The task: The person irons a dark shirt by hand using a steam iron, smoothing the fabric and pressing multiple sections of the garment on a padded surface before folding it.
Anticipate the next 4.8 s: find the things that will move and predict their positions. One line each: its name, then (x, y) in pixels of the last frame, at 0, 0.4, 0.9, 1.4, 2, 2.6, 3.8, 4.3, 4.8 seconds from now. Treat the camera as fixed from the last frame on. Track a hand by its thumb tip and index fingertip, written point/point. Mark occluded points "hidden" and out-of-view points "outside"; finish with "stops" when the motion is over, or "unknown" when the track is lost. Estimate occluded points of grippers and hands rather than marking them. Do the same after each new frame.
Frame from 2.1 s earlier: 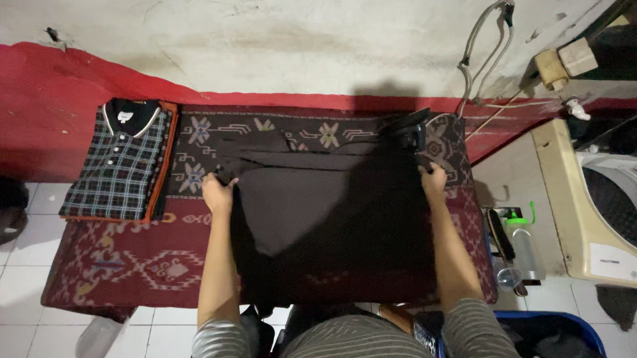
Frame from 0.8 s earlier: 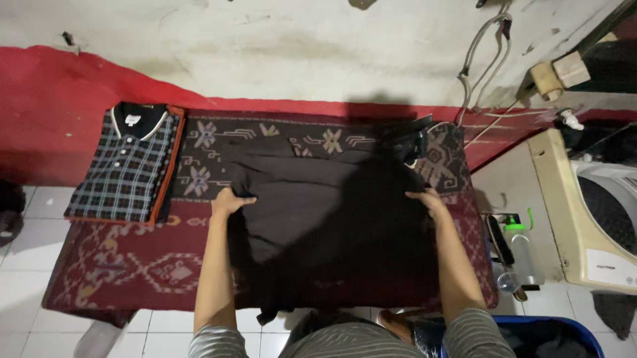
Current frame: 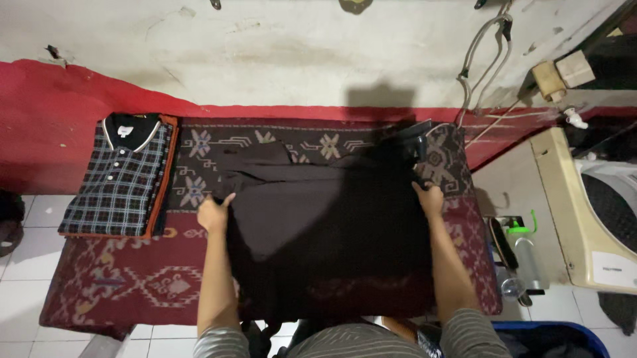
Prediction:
left hand: (235, 195)/(212, 200) (229, 215)/(203, 225) (238, 237)/(228, 241) (246, 250)/(240, 257) (237, 265)/(216, 253) (251, 245)/(228, 227) (244, 221)/(221, 210) (213, 213)/(197, 213) (297, 212)/(283, 194)
right hand: (410, 182)/(422, 183) (406, 217)/(431, 213) (422, 246)/(426, 239) (437, 261)/(446, 255) (422, 266)/(440, 262) (412, 240)/(426, 221) (392, 203)/(397, 185) (393, 203)/(398, 185) (323, 223)/(321, 203)

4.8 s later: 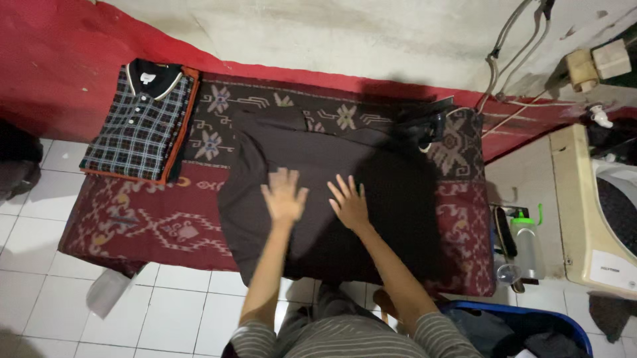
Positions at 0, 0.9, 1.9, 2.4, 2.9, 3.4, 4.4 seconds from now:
left hand: (304, 190)/(292, 172) (225, 199)/(211, 206) (215, 198)/(209, 195) (247, 196)/(233, 182) (249, 145)/(232, 141) (250, 138)/(242, 133) (240, 143)/(233, 148)
right hand: (329, 203)/(328, 183) (276, 181)/(267, 168) (239, 135)/(231, 126) (254, 188)/(250, 167) (296, 124)/(310, 114) (307, 81)/(315, 67) (269, 157)/(269, 139)

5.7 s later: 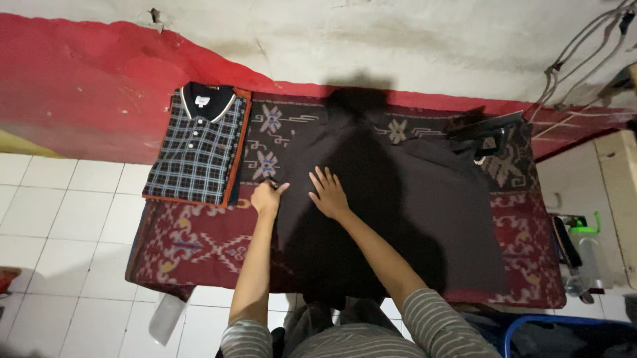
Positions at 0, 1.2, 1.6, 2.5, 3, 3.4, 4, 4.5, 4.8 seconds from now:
black steam iron: (487, 136) (487, 136) (487, 136) (494, 130) (500, 219) (481, 240) (460, 266) (463, 276) (477, 245)
left hand: (288, 186)/(273, 187) (385, 218)/(380, 196) (351, 203)/(336, 183) (373, 208)/(361, 189) (372, 208)/(360, 189) (371, 219)/(365, 199) (371, 226)/(366, 206) stops
right hand: (310, 194)/(312, 173) (384, 219)/(386, 199) (476, 211)/(486, 193) (491, 133)/(499, 129) (480, 222)/(489, 211) (460, 232)/(475, 229) (448, 262)/(456, 247) (451, 271)/(456, 253) (461, 238)/(474, 225)

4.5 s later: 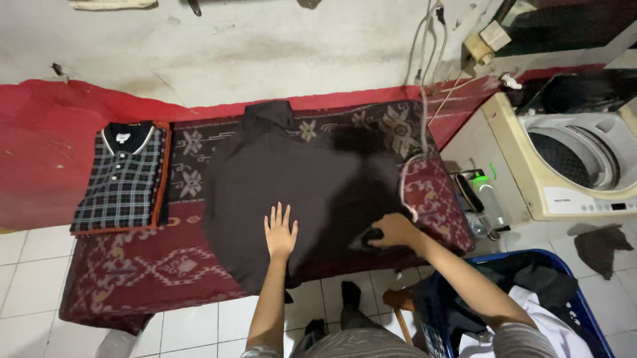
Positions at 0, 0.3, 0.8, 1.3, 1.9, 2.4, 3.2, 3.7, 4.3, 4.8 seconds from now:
black steam iron: (373, 239) (380, 209) (360, 222) (380, 226) (401, 214) (365, 216) (336, 213) (399, 192) (374, 182) (343, 199)
right hand: (371, 241)/(375, 226) (373, 209)/(384, 197) (358, 229)/(363, 215) (373, 222)/(382, 211) (395, 202)/(407, 202) (362, 208)/(377, 211) (334, 217)/(347, 209) (391, 183)/(405, 180) (363, 176)/(378, 175) (340, 204)/(353, 198)

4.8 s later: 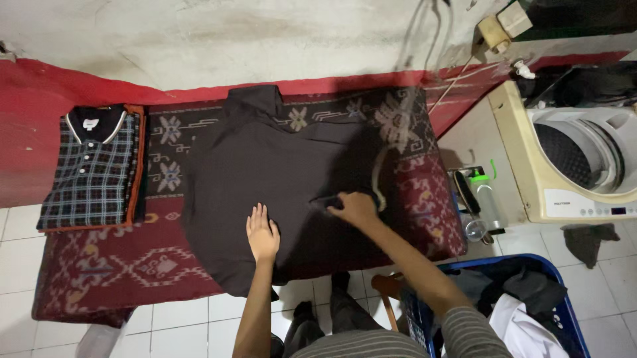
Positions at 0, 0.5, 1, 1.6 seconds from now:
black steam iron: (333, 205) (402, 190) (327, 206) (345, 232)
left hand: (271, 221)/(263, 207) (271, 221)/(263, 207) (267, 221)/(257, 207) (253, 240)/(238, 222)
right hand: (330, 210)/(344, 203) (393, 176)/(410, 177) (320, 205)/(334, 194) (341, 236)/(351, 222)

